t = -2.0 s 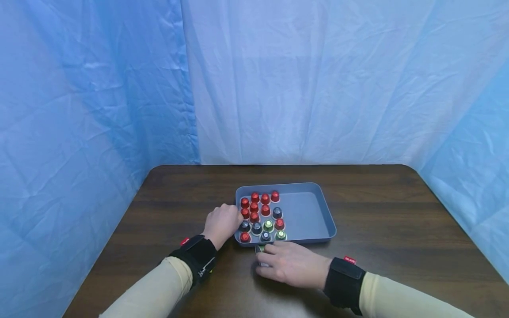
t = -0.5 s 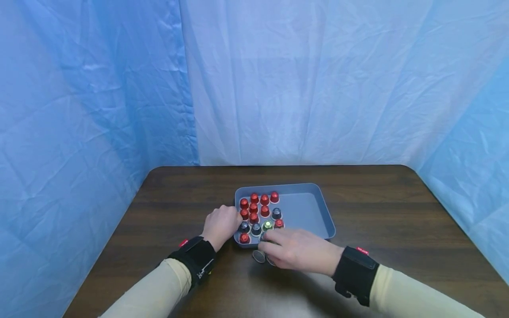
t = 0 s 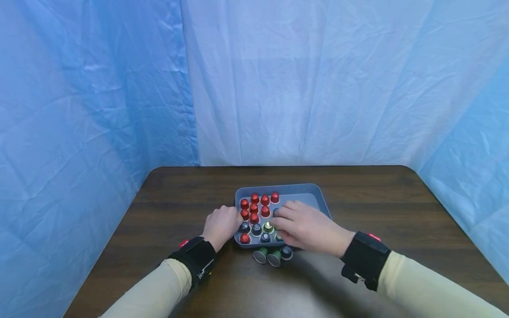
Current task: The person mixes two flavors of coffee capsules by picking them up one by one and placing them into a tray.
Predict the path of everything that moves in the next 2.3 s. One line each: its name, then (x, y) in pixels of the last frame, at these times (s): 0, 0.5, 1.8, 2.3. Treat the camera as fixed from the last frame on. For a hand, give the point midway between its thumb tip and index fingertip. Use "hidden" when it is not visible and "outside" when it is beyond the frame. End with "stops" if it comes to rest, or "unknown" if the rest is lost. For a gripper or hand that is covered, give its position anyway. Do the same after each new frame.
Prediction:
green coffee capsule: (278, 235) (288, 213) (277, 201) (276, 205)
right hand: (271, 231) (280, 217) (271, 205) (269, 207)

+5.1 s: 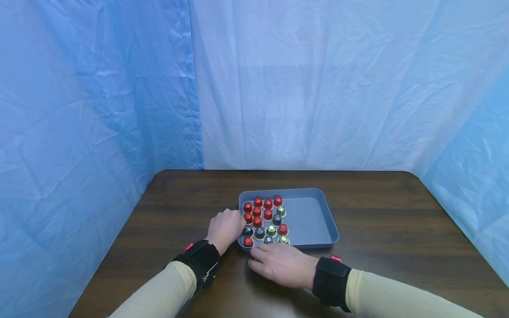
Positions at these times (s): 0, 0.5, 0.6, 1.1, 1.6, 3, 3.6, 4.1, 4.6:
green coffee capsule: hidden hidden hidden hidden hidden (262, 268) (282, 229) (290, 218) (294, 227)
right hand: (253, 272) (255, 277) (254, 277) (256, 276) (251, 283) (260, 274) (279, 233) (283, 222) (287, 228)

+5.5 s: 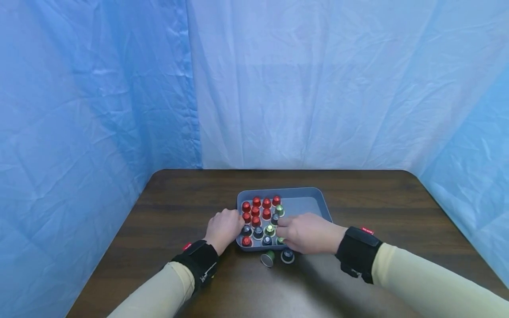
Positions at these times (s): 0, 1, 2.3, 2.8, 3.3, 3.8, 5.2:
dark blue coffee capsule: (287, 256) hidden hidden (287, 261) (288, 254) (289, 242) (293, 206)
right hand: (278, 243) (282, 269) (282, 270) (281, 264) (284, 258) (285, 247) (287, 211)

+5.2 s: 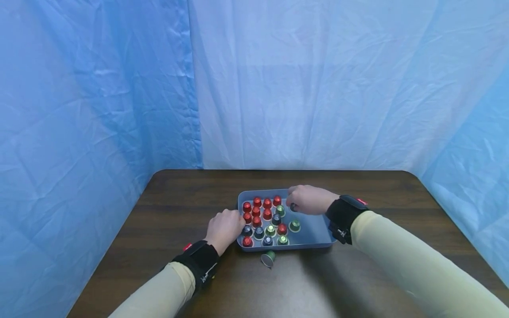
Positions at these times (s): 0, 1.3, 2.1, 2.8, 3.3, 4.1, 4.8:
dark blue coffee capsule: (294, 207) (291, 217) stops
right hand: (288, 212) (284, 221) (275, 227) (263, 254) (266, 264) (268, 270) (269, 277)

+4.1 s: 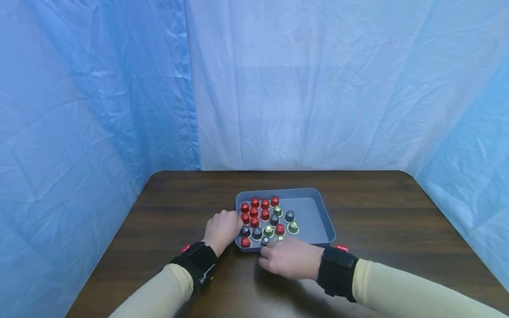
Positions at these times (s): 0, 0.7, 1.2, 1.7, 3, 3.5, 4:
green coffee capsule: hidden hidden hidden hidden hidden (274, 272) (279, 253)
right hand: (266, 270) (267, 277) (267, 276) (266, 277) (269, 281) (269, 276) (273, 257)

